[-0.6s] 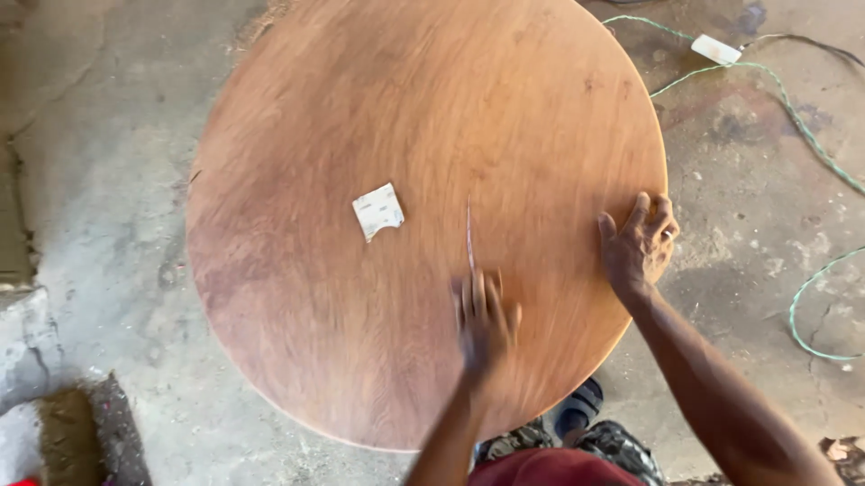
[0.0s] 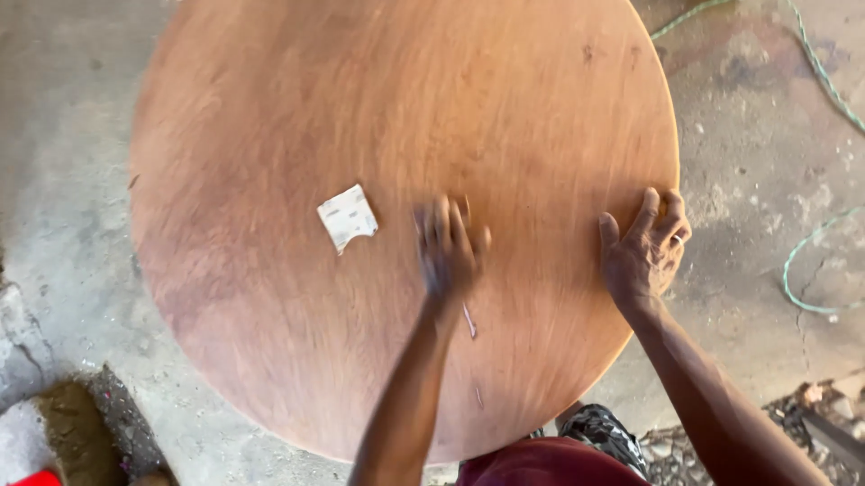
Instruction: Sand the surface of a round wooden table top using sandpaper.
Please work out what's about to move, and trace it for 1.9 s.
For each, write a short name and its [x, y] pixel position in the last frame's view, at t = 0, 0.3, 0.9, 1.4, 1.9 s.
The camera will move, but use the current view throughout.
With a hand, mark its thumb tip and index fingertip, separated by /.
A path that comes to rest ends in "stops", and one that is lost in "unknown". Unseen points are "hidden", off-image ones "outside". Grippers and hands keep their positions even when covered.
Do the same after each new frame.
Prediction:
folded reddish-brown sandpaper: [443, 213] [428, 79] [461, 397] [473, 379] [484, 362]
white-backed sandpaper with torn notch: [347, 217] [347, 217] [347, 217] [351, 203] [328, 224]
left hand: [487, 230]/[453, 203] [482, 90]/[446, 69] [513, 403]/[474, 376] [486, 240]/[470, 212] [527, 384]/[493, 357]
right hand: [605, 224]/[654, 194] [607, 222]/[653, 194] [422, 271]/[410, 236] [364, 199]/[358, 173] [385, 220]/[361, 198]

